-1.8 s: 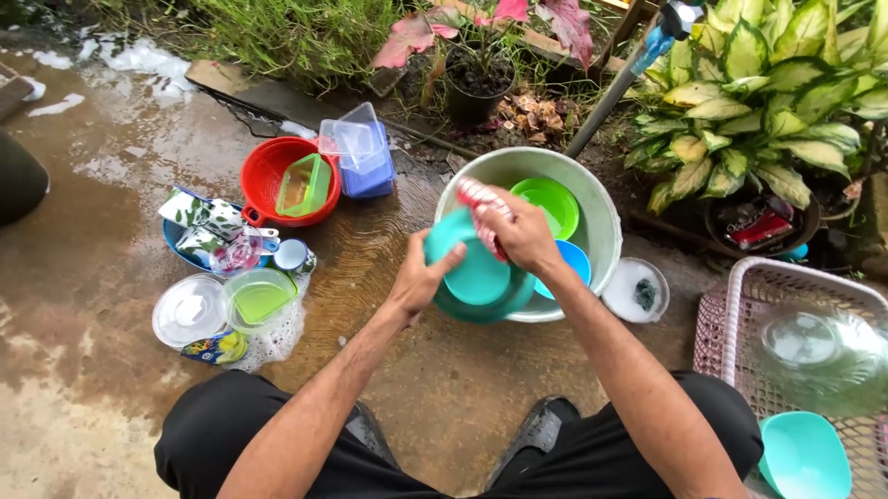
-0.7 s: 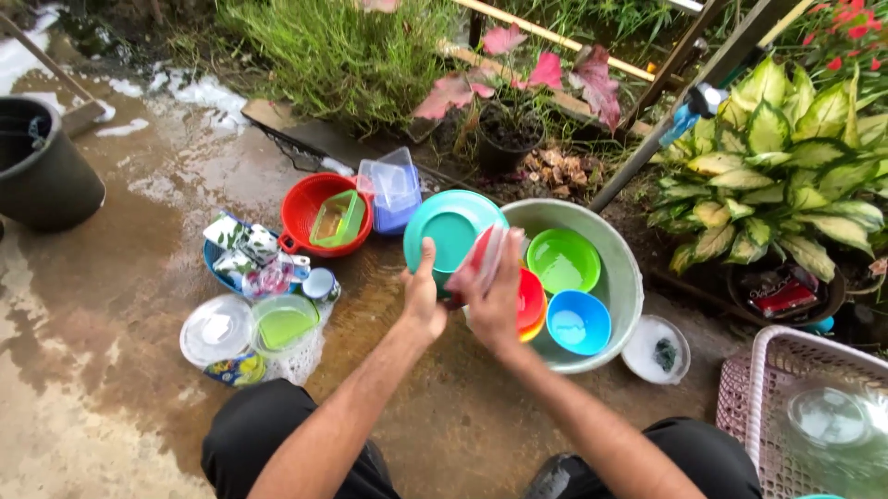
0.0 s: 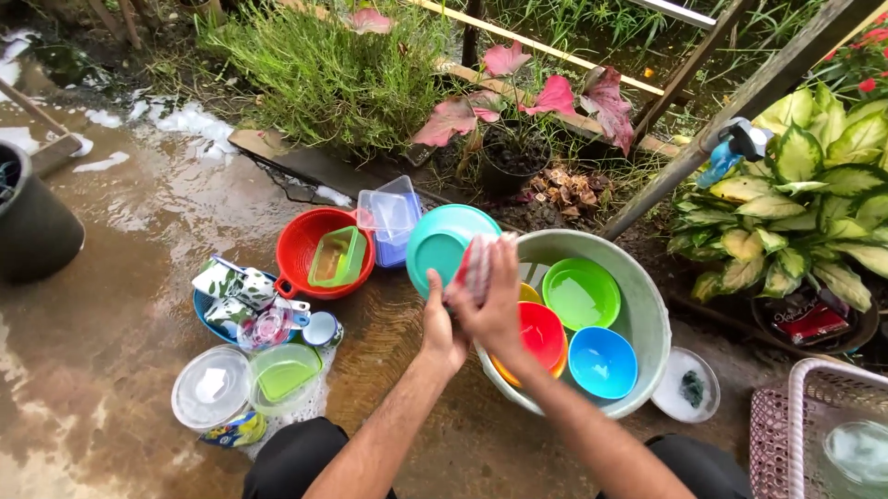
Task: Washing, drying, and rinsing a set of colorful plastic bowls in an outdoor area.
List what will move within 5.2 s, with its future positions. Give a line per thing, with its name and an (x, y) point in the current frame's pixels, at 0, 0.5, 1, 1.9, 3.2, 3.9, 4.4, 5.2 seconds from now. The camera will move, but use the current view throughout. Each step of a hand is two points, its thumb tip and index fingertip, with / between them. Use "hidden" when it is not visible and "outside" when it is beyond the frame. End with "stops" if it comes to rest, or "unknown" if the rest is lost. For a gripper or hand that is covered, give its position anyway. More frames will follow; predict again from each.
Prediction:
round teal bowl: (451, 251) (483, 280) (470, 233) (459, 230) (501, 248) (482, 253) (485, 315) (509, 279)
red and white checked cloth: (479, 269) (511, 260) (487, 262) (484, 256) (543, 241) (462, 267) (467, 264) (505, 252)
left hand: (431, 257)/(474, 262) (488, 276)/(453, 240) (446, 233)/(432, 260) (441, 237)/(432, 256) (501, 289)/(445, 215) (416, 240)/(435, 217) (454, 240)/(474, 264) (465, 271)/(476, 245)
right hand: (445, 292)/(490, 242) (507, 281)/(495, 233) (460, 278)/(498, 239) (455, 276)/(495, 230) (534, 206)/(535, 221) (481, 304)/(452, 289) (480, 291)/(475, 294) (497, 254)/(517, 242)

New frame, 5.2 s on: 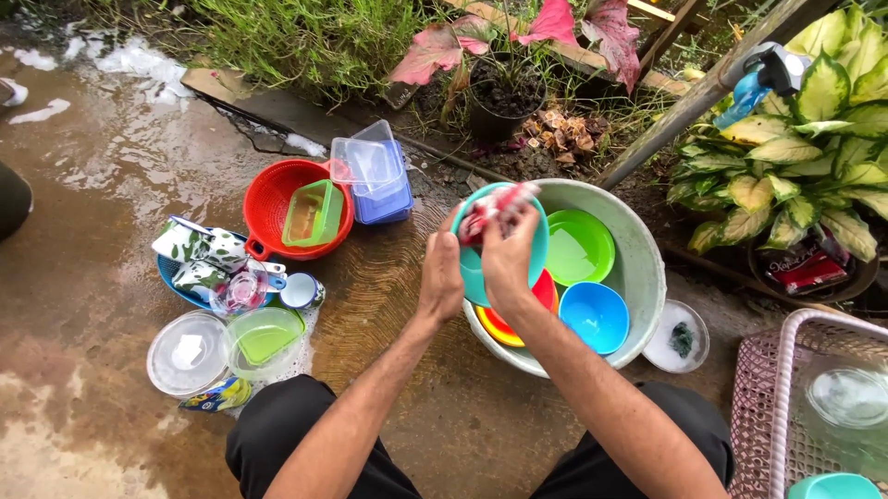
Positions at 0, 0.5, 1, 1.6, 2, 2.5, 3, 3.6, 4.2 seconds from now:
round teal bowl: (497, 244) (475, 239) (465, 219) (475, 215) (477, 247) (473, 227) (481, 218) (550, 252) (835, 395)
squarish mint bowl: (835, 488) (835, 488) (835, 488) (835, 488) (835, 488) (835, 488) (835, 488) (835, 488) outside
red and white checked cloth: (493, 213) (484, 210) (456, 246) (452, 245) (460, 214) (458, 278) (494, 221) (687, 202) outside
left hand: (448, 238)/(461, 206) (430, 207)/(448, 191) (420, 200)/(436, 180) (421, 211)/(448, 182) (441, 202)/(451, 197) (433, 199)/(444, 189) (444, 200)/(454, 180) (510, 216)/(539, 219) (869, 343)/(814, 340)
right hand: (484, 216)/(506, 201) (492, 227)/(483, 231) (453, 266)/(460, 255) (450, 249)/(439, 245) (472, 232)/(462, 238) (460, 276)/(454, 267) (487, 243)/(486, 226) (739, 176)/(683, 180) outside

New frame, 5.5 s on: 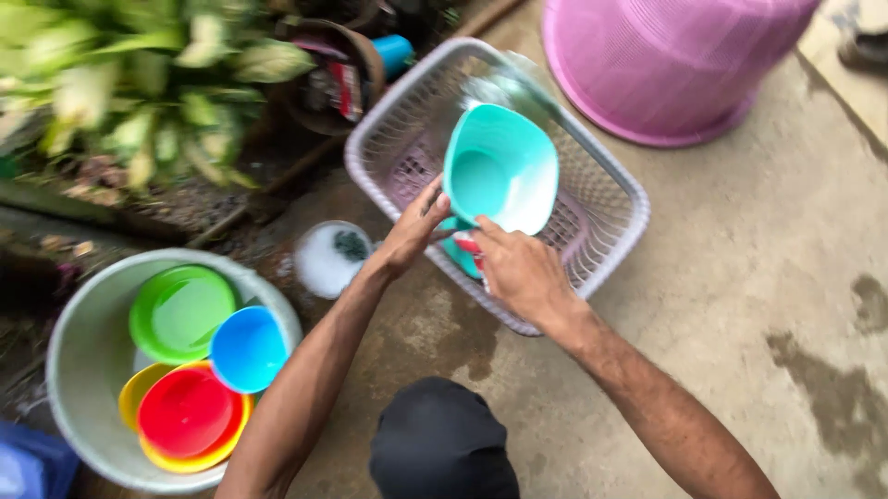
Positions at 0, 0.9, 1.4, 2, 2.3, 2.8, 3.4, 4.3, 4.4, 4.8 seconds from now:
squarish mint bowl: (501, 169) outside outside outside outside outside outside outside outside outside
red and white checked cloth: (470, 248) outside outside outside outside outside outside outside outside outside
left hand: (450, 193)/(449, 171) outside outside outside outside outside outside outside outside outside
right hand: (488, 260)/(469, 237) outside outside outside outside outside outside outside outside outside

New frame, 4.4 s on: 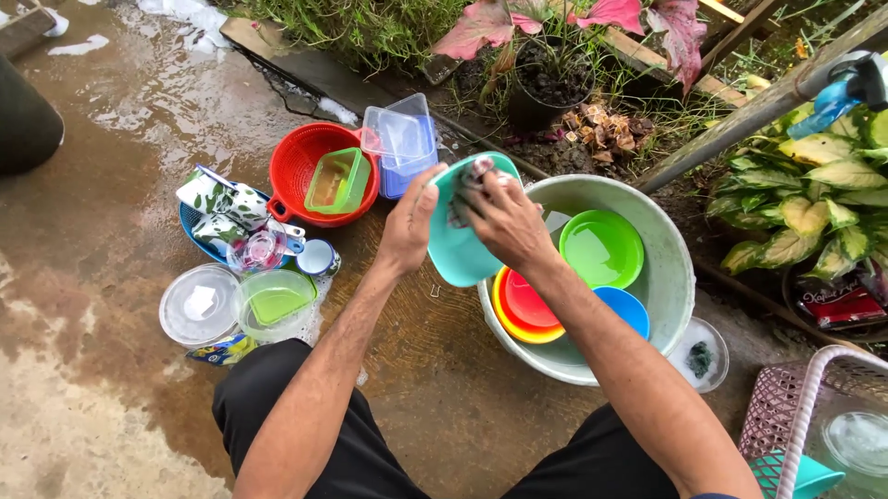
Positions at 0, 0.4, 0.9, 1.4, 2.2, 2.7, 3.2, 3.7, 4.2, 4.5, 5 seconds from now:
squarish mint bowl: (470, 219) (455, 196) (450, 225) (443, 230) (406, 184) (432, 201) (414, 210) (409, 194) (410, 194) (416, 174) (473, 247)
red and white checked cloth: (475, 187) (450, 257) (506, 213) (453, 164) (471, 196) (418, 182) (449, 206) (449, 194) (457, 211) (456, 203) (511, 188)
left hand: (434, 182)/(444, 160) (404, 172)/(416, 151) (404, 171)/(422, 174) (406, 181)/(417, 225) (341, 197)/(368, 211) (372, 191)/(408, 198) (357, 185)/(383, 193) (343, 177)/(381, 186) (340, 186)/(367, 193) (358, 184)/(376, 199) (418, 193)/(435, 205)
right hand: (475, 210)/(463, 206) (447, 290)/(421, 261) (488, 232)/(472, 206) (427, 203)/(422, 174) (443, 224)/(455, 185) (416, 232)/(397, 202) (443, 217)/(438, 189) (442, 231)/(424, 211) (466, 212)/(468, 195) (447, 221)/(454, 198) (512, 173)/(498, 165)

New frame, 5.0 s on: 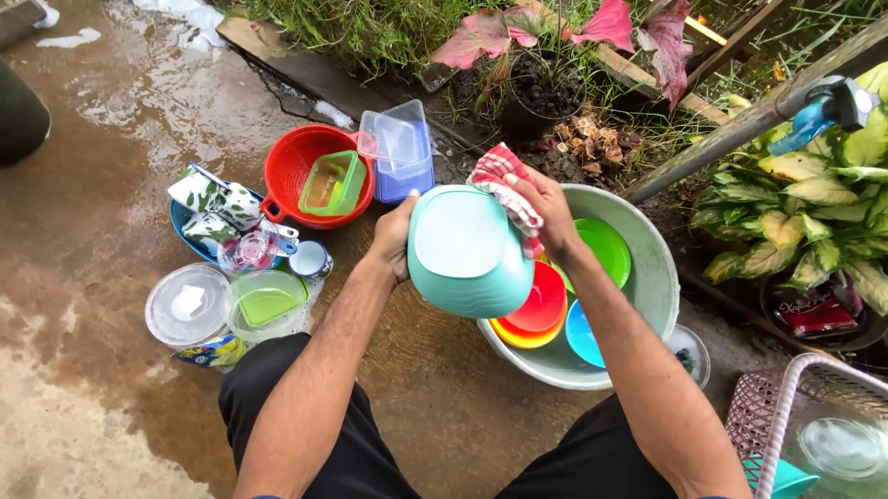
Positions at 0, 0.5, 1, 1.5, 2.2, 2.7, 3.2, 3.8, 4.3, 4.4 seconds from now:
round teal bowl: (780, 478) (780, 478) (780, 478) (780, 478) (780, 478) (780, 478) (780, 478) outside outside outside
squarish mint bowl: (469, 249) (451, 237) (435, 257) (368, 190) (330, 161) (469, 150) (816, 367) outside outside outside
red and white checked cloth: (508, 193) (481, 191) (409, 225) (417, 221) (335, 274) (515, 241) outside outside outside outside
left hand: (416, 195)/(432, 207) (405, 186)/(414, 199) (396, 195)/(409, 213) (269, 188)/(305, 191) (228, 201)/(262, 188) (419, 191)/(421, 189) (681, 315)/(675, 318) (793, 488)/(784, 460) (797, 494)/(804, 496) outside
right hand: (509, 178)/(496, 170) (484, 185)/(481, 176) (422, 208)/(419, 193) (445, 188)/(450, 183) (378, 190)/(355, 196) (506, 226)/(510, 207) (823, 439)/(827, 418) outside outside outside

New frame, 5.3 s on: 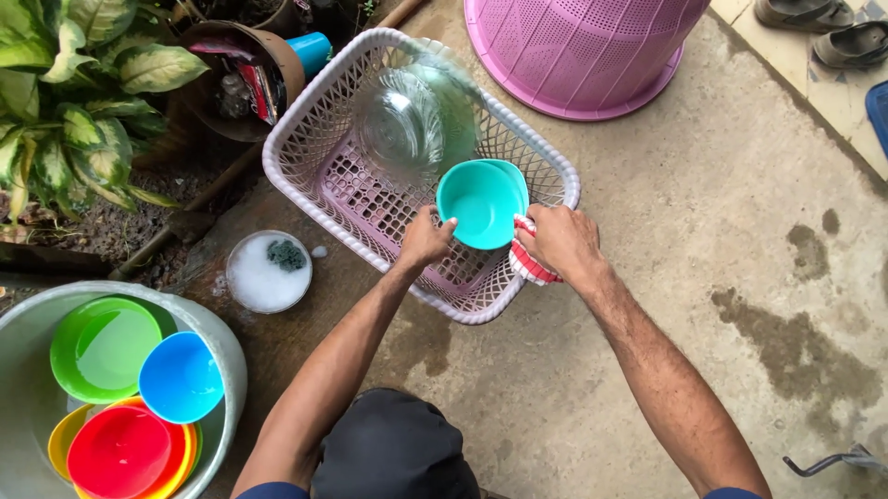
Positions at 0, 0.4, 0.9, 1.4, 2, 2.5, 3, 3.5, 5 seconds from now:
red and white checked cloth: (529, 254) (503, 229) (324, 241) (272, 234) (357, 211) (341, 236) stops
left hand: (457, 222)/(440, 211) (452, 219)/(441, 212) (319, 212)/(336, 224) (252, 255)/(259, 249) (268, 261)/(272, 257) outside outside outside outside
right hand: (521, 232)/(530, 223) (495, 204)/(505, 192) (332, 200)/(326, 200) (293, 221)/(288, 184) (365, 210)/(376, 187) (73, 255)/(61, 241) outside outside outside

